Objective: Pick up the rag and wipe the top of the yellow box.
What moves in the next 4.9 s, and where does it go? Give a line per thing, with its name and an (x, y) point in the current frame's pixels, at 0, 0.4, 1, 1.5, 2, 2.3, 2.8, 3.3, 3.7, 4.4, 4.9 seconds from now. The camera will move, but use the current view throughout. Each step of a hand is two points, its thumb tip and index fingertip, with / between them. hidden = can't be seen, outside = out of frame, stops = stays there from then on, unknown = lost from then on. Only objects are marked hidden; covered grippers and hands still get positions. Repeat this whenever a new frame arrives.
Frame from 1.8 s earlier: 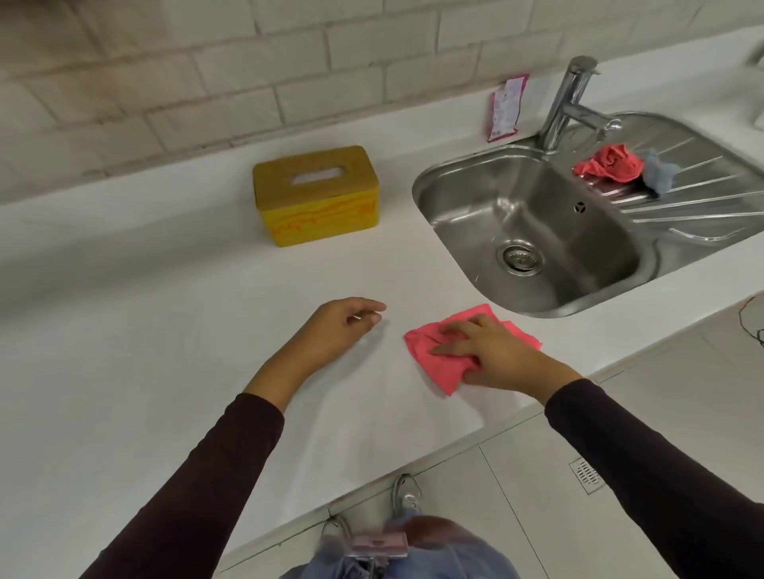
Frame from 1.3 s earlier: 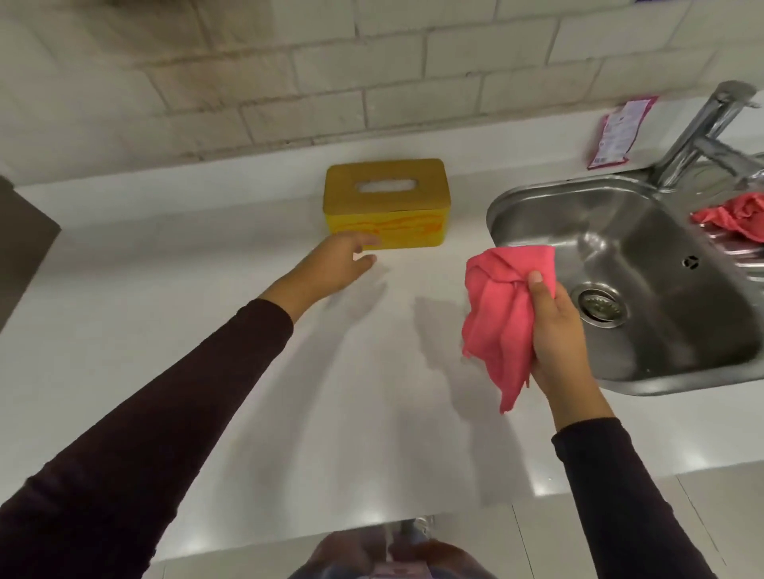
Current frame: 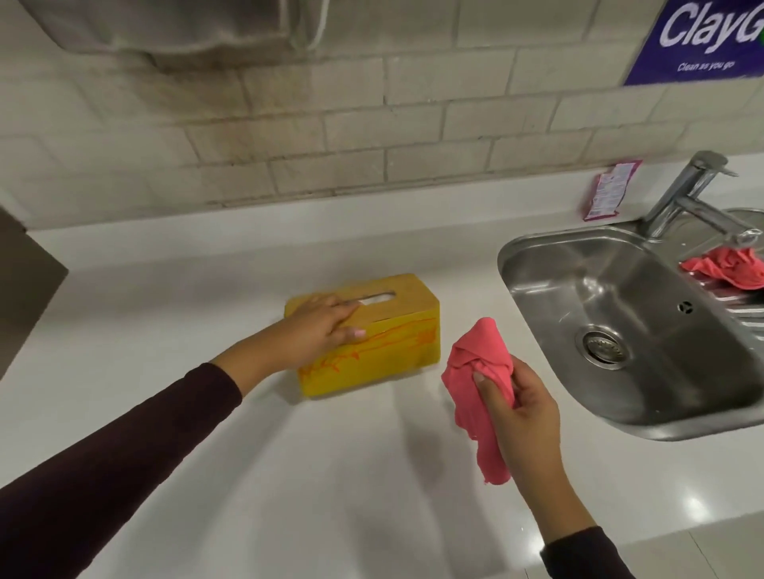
pink rag: (480, 389) (415, 404) (365, 370) (381, 393) (367, 387) (350, 371) (350, 379) (359, 385) (330, 404) (341, 416) (313, 422)
yellow tissue box: (364, 334) (309, 404) (292, 406) (298, 399) (298, 399) (299, 399) (299, 396) (300, 393) (304, 395) (303, 395) (311, 395)
left hand: (363, 330)/(365, 303) (303, 363)/(327, 340) (291, 353)/(318, 333) (292, 354)/(314, 333) (290, 353)/(317, 334) (295, 352)/(315, 335) (291, 348)/(313, 330) (291, 347)/(312, 328) (290, 347)/(314, 330) stops
right hand: (480, 376)/(480, 357) (418, 382)/(416, 365) (374, 346)/(368, 312) (389, 363)/(378, 343) (375, 383)/(363, 358) (356, 347)/(344, 327) (354, 346)/(343, 328) (364, 350)/(353, 332) (332, 377)/(319, 352) (343, 378)/(329, 361) (318, 395)/(300, 370)

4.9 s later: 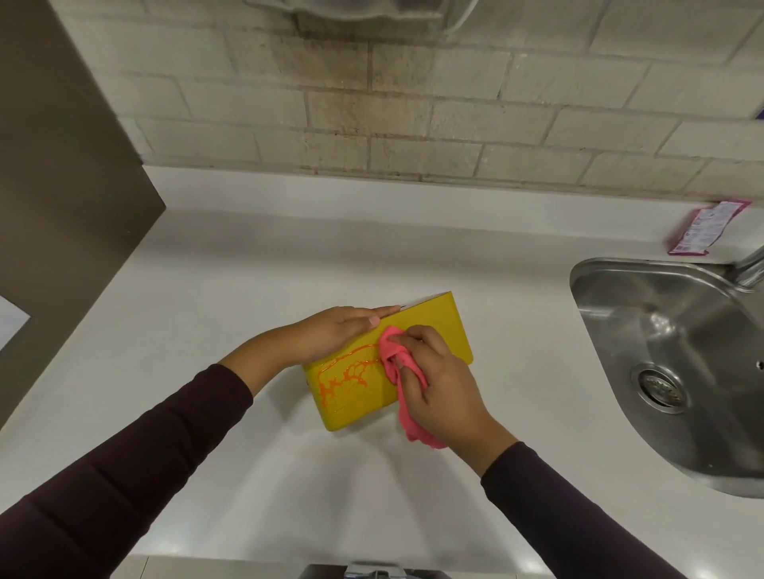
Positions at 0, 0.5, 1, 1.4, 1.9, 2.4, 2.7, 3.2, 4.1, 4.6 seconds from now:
pink rag: (405, 382) (394, 377) (385, 379) (404, 370) (408, 377) (404, 387) (373, 389) (375, 386) (395, 382) (378, 386)
right hand: (403, 361)/(387, 335) (390, 352)/(377, 328) (380, 354)/(367, 334) (402, 336)/(390, 324) (409, 342)/(394, 333) (399, 360)/(383, 345) (370, 353)/(354, 340) (377, 342)/(366, 327) (392, 364)/(383, 333) (371, 376)/(356, 347)

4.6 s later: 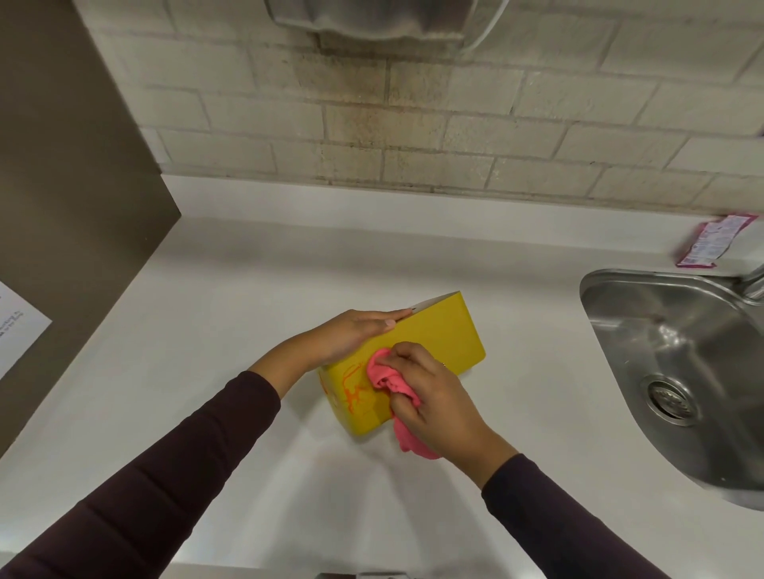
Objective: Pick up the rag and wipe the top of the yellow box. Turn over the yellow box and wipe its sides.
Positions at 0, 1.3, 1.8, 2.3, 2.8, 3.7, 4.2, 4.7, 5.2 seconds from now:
pink rag: (399, 394) (386, 390) (355, 396) (362, 424) (389, 462) (460, 387) (483, 389) (520, 387) (507, 419)
right hand: (392, 384)/(376, 355) (379, 371)/(365, 344) (350, 397)/(333, 367) (358, 435)/(343, 406) (387, 465)/(370, 450) (485, 371)/(486, 346) (510, 354)/(494, 335) (536, 346)/(529, 363) (526, 396)/(534, 435)

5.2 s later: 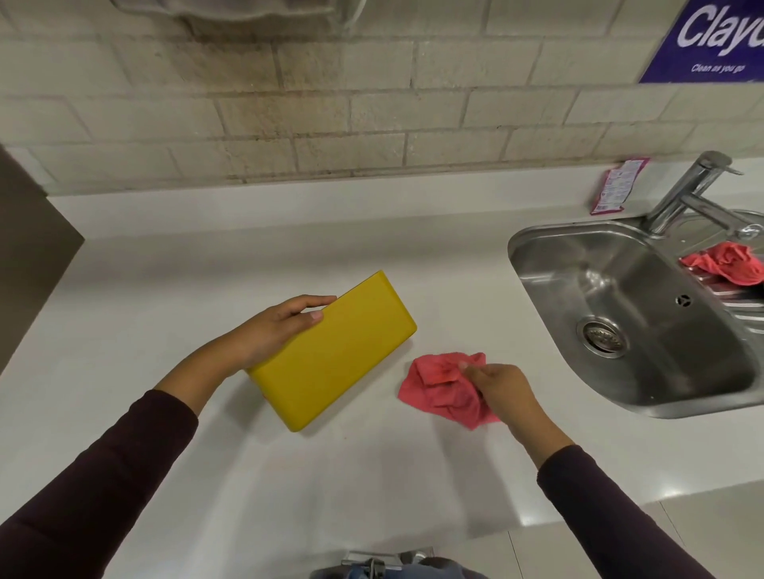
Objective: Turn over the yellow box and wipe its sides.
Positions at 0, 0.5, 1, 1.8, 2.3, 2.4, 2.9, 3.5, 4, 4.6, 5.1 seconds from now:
pink rag: (449, 387) (442, 388) (438, 379) (430, 332) (375, 312) (370, 314) (397, 338) (385, 340) (378, 349) (365, 350) (360, 357)
yellow tissue box: (333, 351) (331, 349) (343, 355) (331, 331) (309, 339) (307, 340) (325, 339) (325, 352) (319, 348) stops
left hand: (322, 307)/(340, 297) (329, 301)/(336, 299) (390, 281)/(335, 283) (296, 303)/(321, 292) (282, 299)/(313, 286) (285, 294)/(312, 281) (285, 303)/(318, 292) (290, 311)/(324, 296) (286, 310)/(321, 294) (284, 303)/(321, 293) (282, 304)/(319, 293)
right hand: (463, 361)/(474, 396) (451, 375)/(478, 385) (443, 401)/(449, 378) (423, 287)/(421, 273) (359, 275)/(355, 241) (353, 279)/(343, 262) (379, 292)/(384, 297) (366, 285)/(367, 283) (365, 290)/(354, 277) (351, 290)/(342, 277) (346, 294)/(332, 284)

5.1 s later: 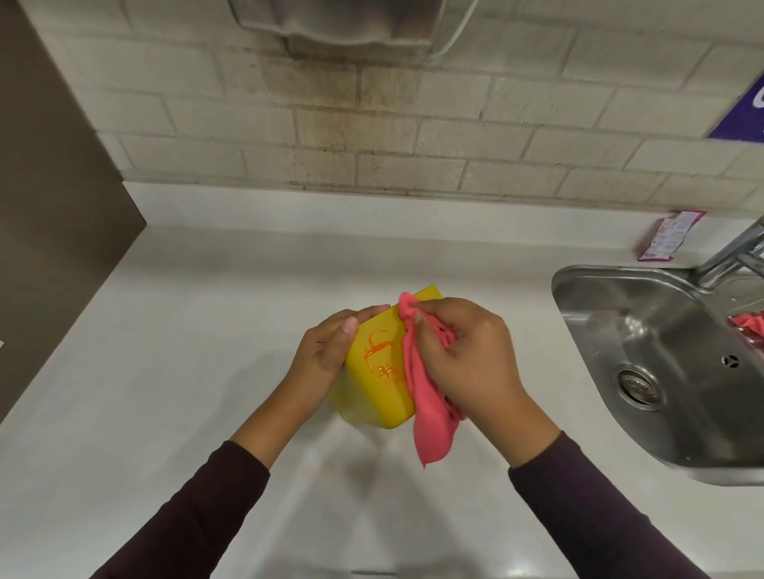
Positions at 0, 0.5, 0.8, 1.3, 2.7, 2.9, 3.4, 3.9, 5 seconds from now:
pink rag: (426, 377) (428, 384) (398, 403) (398, 396) (484, 465) (478, 394) (442, 362) (441, 361) (453, 440)
yellow tissue box: (383, 361) (386, 356) (400, 354) (397, 352) (407, 350) (394, 345) (392, 345) (390, 345) (405, 348)
left hand: (358, 315)/(392, 309) (357, 306)/(389, 305) (358, 305)/(393, 309) (353, 303)/(390, 321) (365, 296)/(398, 300) (353, 292)/(392, 296) (357, 290)/(393, 295) (356, 291)/(393, 295) (355, 297)/(395, 301)
right hand: (417, 313)/(404, 301) (417, 319)/(402, 302) (377, 344)/(360, 322) (377, 334)/(359, 317) (432, 399)/(400, 415) (460, 311)/(440, 309) (465, 322)/(433, 302) (437, 333)/(429, 310) (434, 414)/(420, 415)

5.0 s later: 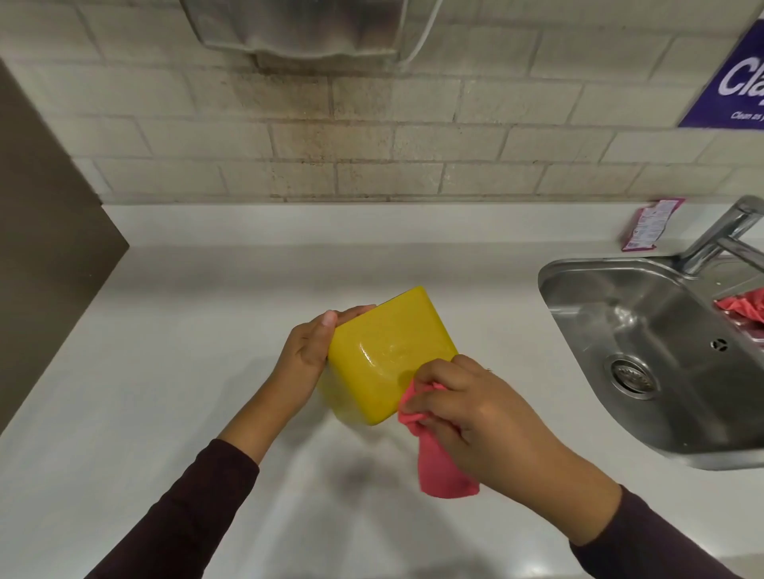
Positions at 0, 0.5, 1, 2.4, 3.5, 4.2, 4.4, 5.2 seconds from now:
pink rag: (439, 446) (455, 443) (465, 446) (409, 338) (412, 353) (393, 373) (422, 360) (392, 366)
yellow tissue box: (387, 356) (388, 363) (385, 361) (344, 381) (361, 383) (365, 379) stops
left hand: (333, 308)/(374, 310) (430, 287)/(392, 311) (362, 301)/(368, 334) (294, 373)/(314, 365) (314, 370)/(327, 341) (312, 371)/(332, 342) (315, 372)/(333, 342) (316, 371)/(339, 345)
right hand: (419, 421)/(405, 423) (442, 399)/(459, 390) (452, 397)/(469, 385) (413, 342)/(400, 308) (406, 330)/(407, 305) (390, 356)/(378, 330) (419, 333)/(408, 314) (387, 342)/(380, 323)

